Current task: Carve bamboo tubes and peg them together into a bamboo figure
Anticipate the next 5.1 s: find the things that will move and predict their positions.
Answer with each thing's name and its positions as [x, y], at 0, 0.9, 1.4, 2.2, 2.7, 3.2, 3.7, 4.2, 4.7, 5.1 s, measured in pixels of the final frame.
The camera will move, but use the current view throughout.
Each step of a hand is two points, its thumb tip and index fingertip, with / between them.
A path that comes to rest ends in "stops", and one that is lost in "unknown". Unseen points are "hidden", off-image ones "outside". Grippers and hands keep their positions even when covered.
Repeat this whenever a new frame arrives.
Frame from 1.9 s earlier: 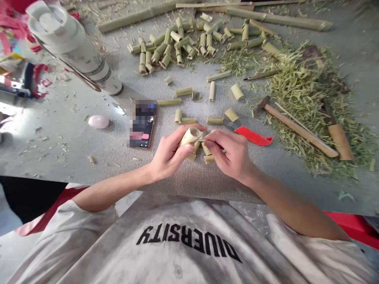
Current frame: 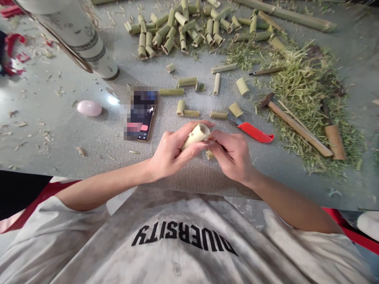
long bamboo tube with side hole: [196, 136] [194, 128] [192, 128] [198, 136] [212, 162] [199, 134] [190, 135] [190, 136] [187, 111] [176, 100]
thin bamboo peg stick: hidden [206, 130] [207, 130] [253, 98] [258, 88] [262, 87] [260, 89] [261, 88] [252, 96] [255, 93]
left hand: [211, 149]/[213, 129] [200, 119]/[208, 134] [213, 130]/[212, 123] [215, 143]/[207, 136] [237, 174]/[256, 158] [204, 150]/[210, 132] [198, 149]/[187, 131] [198, 148]/[185, 132] [193, 117]/[191, 108] [181, 86]/[185, 101]
right hand: [204, 141]/[209, 154] [207, 132]/[201, 136] [210, 133]/[204, 141] [259, 103]/[249, 103] [267, 100]/[257, 99] [256, 105]/[252, 100] [253, 106]/[250, 102] [256, 103]/[251, 104] [250, 105]/[245, 107] [245, 108]/[240, 109]

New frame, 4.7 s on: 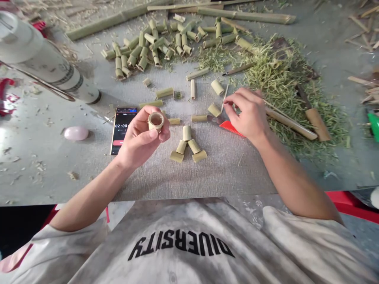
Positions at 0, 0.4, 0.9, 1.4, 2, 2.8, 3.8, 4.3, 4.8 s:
long bamboo tube with side hole: [156, 122] [148, 114] [153, 121] [177, 126] [184, 113] [188, 119] stops
left hand: [157, 128]/[159, 119] [147, 102]/[156, 113] [153, 116]/[157, 116] [179, 121]/[176, 116] [179, 111]/[187, 103] [191, 113]/[191, 114] [168, 130]/[166, 119] [165, 127]/[167, 118] [156, 124]/[163, 117]
right hand: [226, 104]/[222, 106] [222, 107]/[219, 110] [220, 108]/[218, 110] [222, 109]/[218, 111] [219, 111]/[216, 115] [204, 120]/[198, 119] [211, 121]/[212, 114] [232, 126]/[229, 119] [218, 115]/[211, 107]

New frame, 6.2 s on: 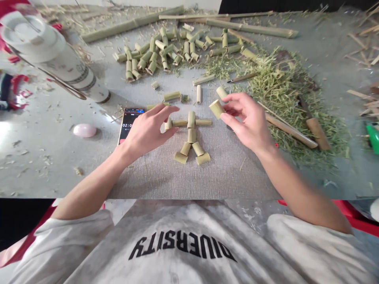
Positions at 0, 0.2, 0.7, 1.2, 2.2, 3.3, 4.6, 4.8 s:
short wide bamboo tube: [217, 109] [185, 120] [171, 120] [167, 119] [173, 120] [175, 122] [167, 118] [173, 122]
red utility knife: [277, 145] [277, 145] [277, 145] [256, 138] [209, 109] [190, 125] [198, 116] [191, 122]
left hand: [174, 127]/[178, 110] [184, 129]/[185, 105] [173, 114]/[175, 115] [167, 110]/[176, 115] [171, 113]/[186, 115] [172, 120]/[184, 123] [164, 101]/[177, 117] [170, 107]/[182, 121]
right hand: [221, 114]/[217, 102] [192, 127]/[195, 117] [243, 106]/[250, 106] [222, 124]/[238, 119] [207, 112]/[208, 121] [191, 130]/[187, 134] [195, 119]/[201, 132] [189, 126]/[191, 135]

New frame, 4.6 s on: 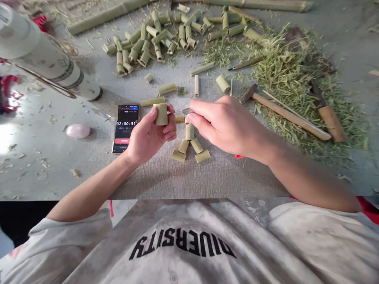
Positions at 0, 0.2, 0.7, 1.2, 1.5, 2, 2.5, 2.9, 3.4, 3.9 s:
short wide bamboo tube: [160, 114] [167, 119] [127, 92] [152, 107] [170, 123] [168, 122] [170, 123] [169, 123] stops
red utility knife: [189, 112] [183, 119] [200, 97] [199, 104] [185, 122] [182, 125] [182, 123] [181, 125] [205, 151] [178, 128]
left hand: [156, 96]/[171, 113] [163, 102]/[177, 118] [121, 80]/[143, 81] [152, 95]/[164, 107] [169, 114]/[182, 120] [166, 113]/[184, 116] [168, 117]/[184, 118] [169, 114]/[183, 118] [167, 123]/[178, 124] [169, 124]/[172, 132]
right hand: [191, 115]/[198, 129] [185, 123]/[188, 133] [200, 102]/[218, 122] [199, 112]/[217, 132] [190, 127]/[204, 135] [186, 127]/[194, 137] [185, 127]/[189, 135] [182, 128]/[190, 140] [179, 129]/[190, 145] [184, 134]/[184, 138]

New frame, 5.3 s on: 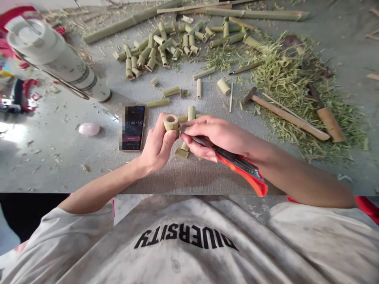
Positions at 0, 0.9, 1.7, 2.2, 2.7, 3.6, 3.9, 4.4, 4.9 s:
short wide bamboo tube: [171, 125] [174, 126] [163, 160] [163, 169] [160, 169] [156, 158] [149, 158] [128, 95] [157, 63]
red utility knife: [228, 159] hidden [221, 211] [212, 219] [211, 221] [164, 166] [201, 208] [219, 171] [172, 78]
left hand: [174, 132]/[176, 131] [176, 128]/[171, 138] [170, 173]/[168, 163] [169, 181]/[168, 172] [165, 182]/[166, 172] [159, 168]/[159, 167] [154, 170]/[156, 166] [130, 111]/[146, 107] [156, 63]/[154, 90]
right hand: [182, 133]/[189, 144] [187, 133]/[193, 142] [173, 171]/[181, 185] [171, 177]/[178, 190] [168, 179]/[175, 193] [168, 171]/[177, 179] [161, 171]/[168, 185] [150, 113]/[163, 140] [172, 81]/[187, 94]

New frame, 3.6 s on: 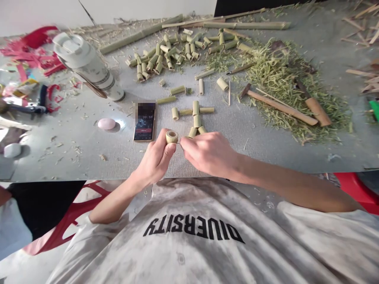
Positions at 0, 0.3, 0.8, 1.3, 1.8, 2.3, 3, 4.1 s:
short wide bamboo tube: [172, 137] [167, 136] [160, 78] [179, 57] [176, 54] [176, 46] [178, 48] [178, 62]
red utility knife: [179, 143] [212, 171] [226, 130] [188, 68] [187, 71] [190, 64] [222, 94] [211, 73]
left hand: [175, 143]/[173, 147] [172, 144]/[171, 145] [166, 86]/[169, 90] [182, 55]/[174, 79] [182, 56]/[169, 77] [180, 48]/[175, 67] [184, 56]/[180, 68] [182, 45]/[179, 78]
right hand: [182, 147]/[190, 153] [177, 145]/[184, 156] [175, 91]/[186, 107] [188, 71]/[199, 80] [184, 74]/[194, 82] [187, 66]/[198, 82] [186, 59]/[200, 80] [189, 63]/[202, 88]

